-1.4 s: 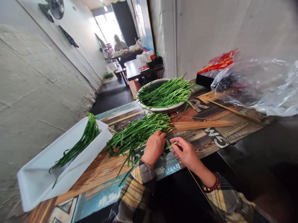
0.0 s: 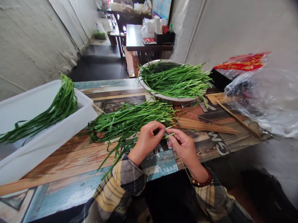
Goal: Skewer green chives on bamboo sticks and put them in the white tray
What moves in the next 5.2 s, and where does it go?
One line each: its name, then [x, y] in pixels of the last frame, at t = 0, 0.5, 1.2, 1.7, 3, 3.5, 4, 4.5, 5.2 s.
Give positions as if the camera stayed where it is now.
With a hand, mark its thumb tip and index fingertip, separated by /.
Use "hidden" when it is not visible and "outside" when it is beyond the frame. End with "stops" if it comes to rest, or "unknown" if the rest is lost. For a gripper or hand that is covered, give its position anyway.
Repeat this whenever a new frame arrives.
small bunch of green chives: [166, 136] [166, 136] [167, 136] [165, 136] [159, 138] [160, 137] [161, 135] [164, 133] [166, 135]
left hand: [163, 129]/[166, 132] [164, 129]/[167, 131] [163, 130]/[166, 132] [162, 132]/[165, 134] [153, 126]/[154, 128] [156, 125]/[157, 127] [159, 128]/[161, 129] [160, 130]/[164, 130] [163, 130]/[164, 131]
right hand: [169, 137]/[166, 132] [169, 137]/[165, 132] [170, 137]/[171, 122] [169, 137]/[169, 129] [168, 135]/[167, 134] [167, 136]/[166, 135] [165, 136]/[164, 134] [170, 135]/[168, 133] [169, 137]/[166, 133]

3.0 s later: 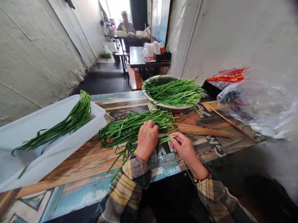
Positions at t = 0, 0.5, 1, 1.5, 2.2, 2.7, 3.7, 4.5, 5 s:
small bunch of green chives: [163, 141] [164, 140] [164, 138] [167, 136] [168, 138] [168, 137] [168, 137] [169, 138] [162, 140]
left hand: [157, 130]/[158, 132] [159, 129]/[160, 131] [163, 132]/[164, 133] [163, 134]/[166, 134] [166, 133]/[167, 134] [166, 133]/[167, 135] [166, 134]/[168, 136] [169, 138]/[170, 142] [155, 126]/[157, 125]
right hand: [171, 138]/[169, 137] [170, 138]/[168, 138] [168, 138]/[167, 137] [173, 138]/[170, 136] [171, 139]/[168, 136] [172, 139]/[168, 135] [172, 139]/[169, 136] [172, 139]/[171, 129] [172, 138]/[170, 135]

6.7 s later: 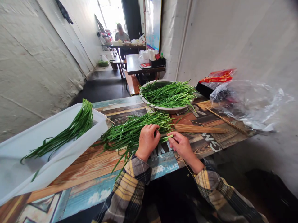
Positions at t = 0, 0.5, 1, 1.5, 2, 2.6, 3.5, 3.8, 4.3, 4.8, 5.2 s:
bamboo skewer: [183, 161] [184, 160] [185, 160] [184, 160] [185, 160] [185, 160] [185, 161] [184, 162] [186, 171] [185, 168] [184, 162]
left hand: [157, 131]/[160, 130] [164, 134]/[165, 135] [165, 134]/[166, 135] [164, 134]/[166, 135] [165, 135]/[167, 136] [165, 135]/[166, 137] [167, 138]/[167, 137] [169, 141]/[167, 142] [156, 127]/[158, 127] [153, 130]/[154, 130] [163, 134]/[165, 134]
right hand: [169, 138]/[167, 137] [170, 137]/[168, 136] [170, 138]/[168, 136] [170, 138]/[167, 136] [170, 138]/[168, 136] [170, 138]/[169, 130] [177, 132]/[171, 132] [172, 135]/[170, 135] [171, 136]/[171, 141] [169, 139]/[168, 139] [169, 139]/[167, 138]

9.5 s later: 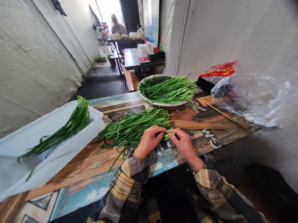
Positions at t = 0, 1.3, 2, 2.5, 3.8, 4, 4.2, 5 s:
left hand: [163, 133]/[168, 132] [163, 133]/[167, 133] [163, 135]/[168, 134] [162, 138]/[163, 137] [158, 130]/[160, 132] [157, 131]/[160, 130] [160, 129]/[164, 126] [162, 132]/[165, 133]
right hand: [170, 134]/[167, 134] [170, 134]/[170, 128] [169, 135]/[169, 132] [170, 134]/[170, 133] [169, 135]/[168, 135] stops

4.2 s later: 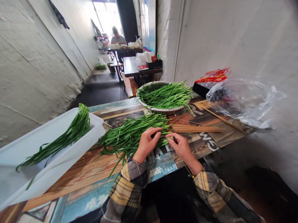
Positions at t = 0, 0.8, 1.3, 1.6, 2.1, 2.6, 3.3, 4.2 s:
left hand: [159, 133]/[163, 130] [161, 136]/[164, 137] [162, 136]/[165, 136] [163, 136]/[164, 136] [163, 136]/[165, 137] [163, 137]/[166, 137] [163, 138]/[166, 139] [159, 133]/[162, 132]

